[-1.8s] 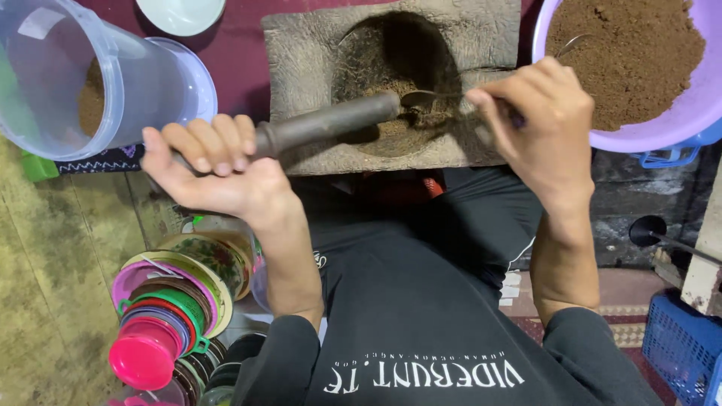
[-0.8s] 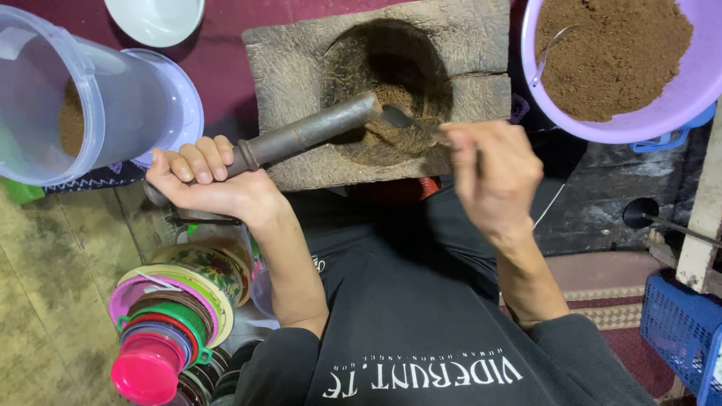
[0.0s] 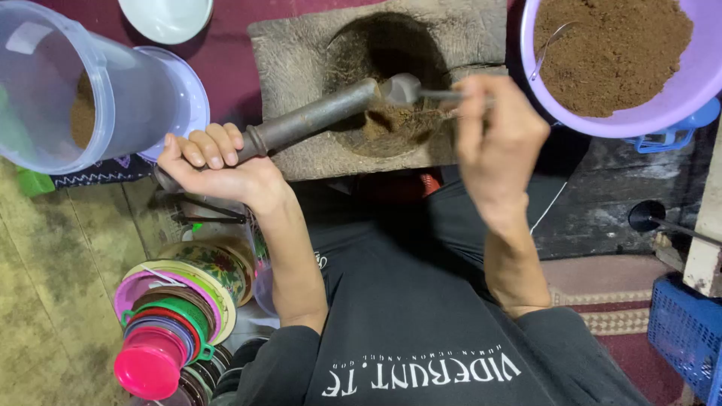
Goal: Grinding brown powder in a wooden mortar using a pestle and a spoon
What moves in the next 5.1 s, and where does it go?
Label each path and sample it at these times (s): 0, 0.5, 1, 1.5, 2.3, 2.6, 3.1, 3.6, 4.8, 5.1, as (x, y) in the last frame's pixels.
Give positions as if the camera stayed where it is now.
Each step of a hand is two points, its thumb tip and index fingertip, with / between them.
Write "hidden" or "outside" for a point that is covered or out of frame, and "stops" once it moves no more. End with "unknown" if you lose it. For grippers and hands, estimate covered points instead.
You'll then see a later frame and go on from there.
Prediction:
silver metal spoon: (442, 96) (441, 86) (418, 83) (442, 66) (454, 61) (449, 64) (462, 62) (437, 62) (415, 91) (408, 101)
right hand: (470, 86)/(460, 93) (488, 59)/(478, 70) (441, 60)/(436, 69) (477, 39)/(464, 52) (506, 37)/(495, 51) (492, 35)/(482, 48) (507, 27)/(499, 41) (477, 31)/(471, 43) (442, 54)/(441, 71) (438, 58)/(435, 75)

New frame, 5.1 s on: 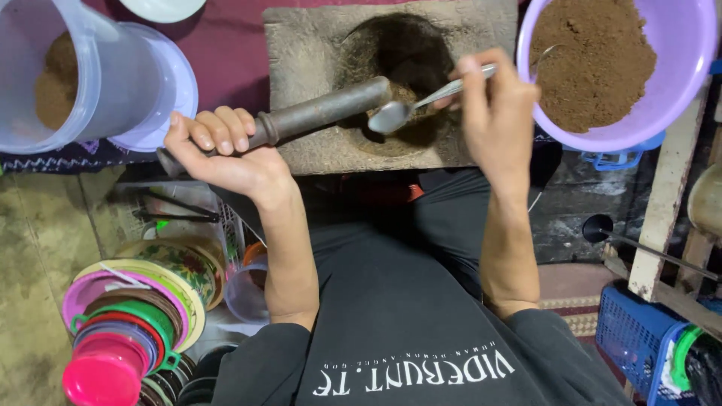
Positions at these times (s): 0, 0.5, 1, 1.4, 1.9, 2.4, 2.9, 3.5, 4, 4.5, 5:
dark metal pestle: (281, 124) (281, 127) (282, 125) (279, 128) (282, 123) (283, 121) (280, 120) (279, 112) (271, 109) (262, 113) (263, 110)
silver metal spoon: (432, 97) (452, 84) (469, 70) (456, 88) (436, 122) (441, 121) (439, 117) (439, 82) (400, 114) (411, 84) (422, 93)
left hand: (176, 121)/(208, 150) (178, 123)/(209, 151) (178, 122)/(209, 151) (177, 123)/(208, 152) (176, 119)/(208, 153) (175, 116)/(206, 150) (173, 115)/(205, 149) (159, 141)/(204, 158) (157, 146)/(202, 158) (149, 149)/(196, 160) (147, 149)/(197, 160)
right hand: (469, 57)/(461, 75) (497, 49)/(486, 63) (514, 43)/(500, 59) (500, 82)/(483, 83) (455, 165)/(448, 142) (456, 163)/(450, 136) (453, 156)/(449, 127) (444, 100)/(443, 88) (396, 130)/(396, 115) (420, 101)/(418, 90) (431, 98)/(432, 93)

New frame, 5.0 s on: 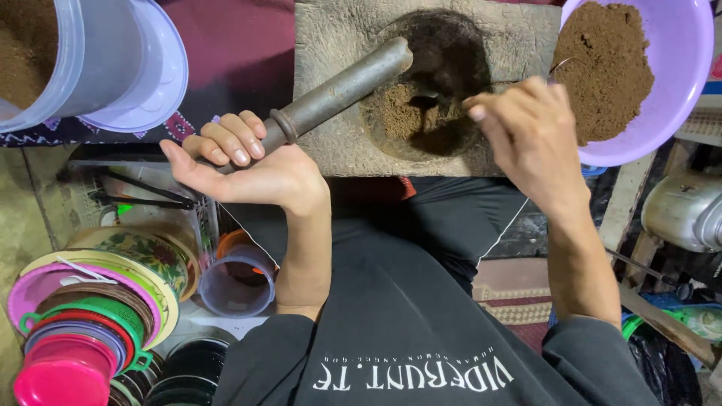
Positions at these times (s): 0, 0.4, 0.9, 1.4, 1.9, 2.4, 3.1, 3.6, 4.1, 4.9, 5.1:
dark metal pestle: (301, 113) (304, 112) (307, 109) (310, 106) (307, 107) (308, 107) (316, 113) stops
silver metal spoon: (460, 103) (471, 130) (474, 122) (500, 107) (483, 100) (498, 67) (496, 53) (470, 94) (522, 59) (505, 40) (495, 50)
left hand: (164, 153)/(223, 167) (167, 152)/(228, 166) (167, 147)/(231, 167) (170, 147)/(234, 162) (168, 150)/(233, 161) (166, 161)/(238, 165) (169, 168)/(236, 169) (172, 167)/(239, 170) (173, 169)/(240, 172) (164, 161)/(237, 168) (169, 158)/(237, 164)
right hand: (471, 110)/(470, 104) (492, 130)/(486, 136) (488, 121)/(488, 123) (521, 90)/(516, 101) (498, 97)/(508, 105) (523, 48)/(518, 61) (498, 68)/(498, 67) (471, 93)/(470, 85) (523, 63)/(519, 68) (524, 44)/(520, 47) (509, 54)/(509, 49)

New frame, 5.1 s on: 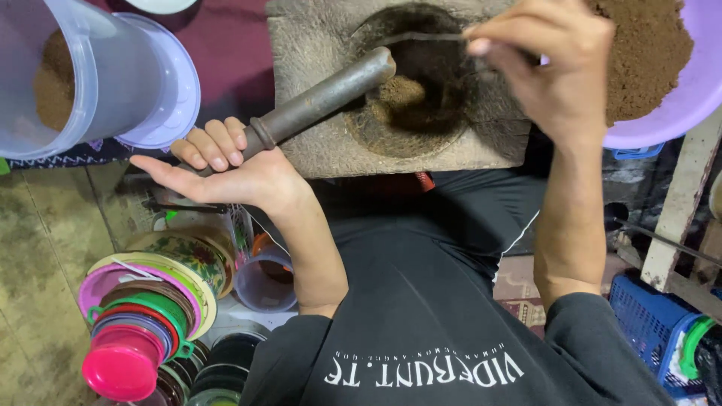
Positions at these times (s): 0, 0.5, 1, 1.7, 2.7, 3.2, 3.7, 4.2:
silver metal spoon: (451, 37) (441, 32) (452, 37) (443, 128) (436, 135) (452, 118) (445, 105) (471, 91)
right hand: (465, 40)/(467, 34) (454, 29)/(459, 34) (459, 35)/(464, 31) (450, 132)/(465, 140) (449, 128)/(456, 141) (460, 116)/(474, 126) (452, 96)/(475, 101) (475, 84)/(495, 79)

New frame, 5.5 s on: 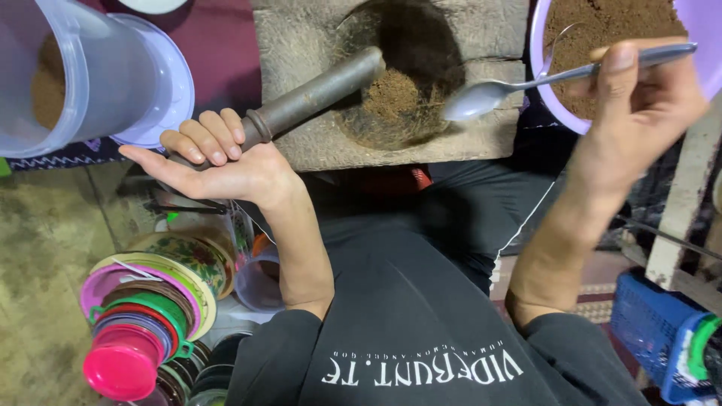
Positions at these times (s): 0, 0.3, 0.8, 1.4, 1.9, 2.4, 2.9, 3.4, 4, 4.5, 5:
dark metal pestle: (278, 115) (324, 115) (393, 106) (416, 112) (415, 108) (408, 106) (413, 116) (417, 102) (401, 125) (415, 130) (416, 127)
silver metal spoon: (558, 78) (537, 30) (532, 40) (527, 50) (528, 51) (525, 54) (524, 58) (525, 52) (519, 61) (523, 64) (535, 50)
left hand: (130, 159)/(205, 161) (204, 117)/(266, 144) (393, 77)/(383, 123) (436, 81)/(416, 126) (421, 104)/(403, 126) (417, 88)/(400, 125) (436, 84)/(413, 125) (424, 82)/(410, 126) (409, 103)/(390, 142) (440, 116)/(421, 145) (429, 115)/(419, 151)
right hand: (620, 41)/(612, 56) (603, 54)/(579, 46) (597, 67)/(568, 58) (593, 78)/(563, 67) (594, 77)/(563, 67) (592, 78)/(559, 66) (593, 78)/(557, 67) (595, 78)/(561, 66) (589, 81)/(555, 69) (591, 87)/(558, 74) (602, 83)/(567, 71)

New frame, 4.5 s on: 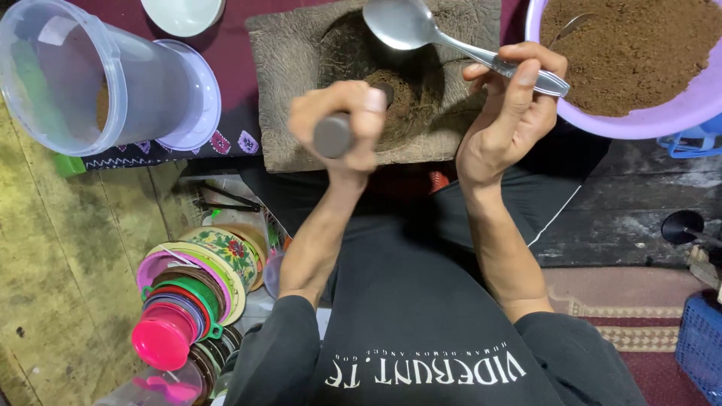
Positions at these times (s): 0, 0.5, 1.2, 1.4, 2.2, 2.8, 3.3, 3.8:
dark metal pestle: (355, 117) (361, 115) (364, 109) (365, 121) (360, 124) (374, 123) (368, 106) (352, 120)
silver metal spoon: (467, 51) (476, 36) (466, 48) (468, 51) (459, 56) (458, 56) stops
left hand: (375, 104)/(366, 132) (366, 103)/(371, 138) (391, 84)/(369, 131) (381, 104)/(372, 138) (355, 118)/(366, 123) (390, 105)/(380, 139) (393, 91)/(364, 133) (366, 105)/(353, 140)
right hand: (533, 69)/(508, 59) (540, 65)/(515, 55) (538, 64)/(511, 56) (533, 69)/(508, 60) (522, 67)/(496, 62) stops

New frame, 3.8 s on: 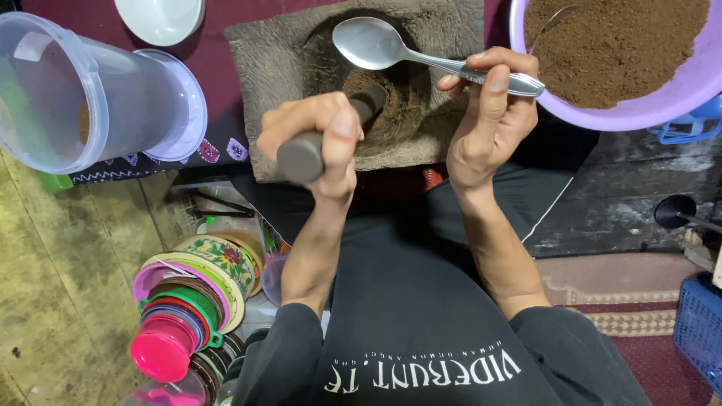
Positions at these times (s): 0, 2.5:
dark metal pestle: (335, 129) (259, 166)
silver metal spoon: (438, 63) (393, 106)
left hand: (347, 113)/(337, 149) (228, 189)/(248, 215)
right hand: (504, 72)/(477, 66) (395, 107)/(380, 98)

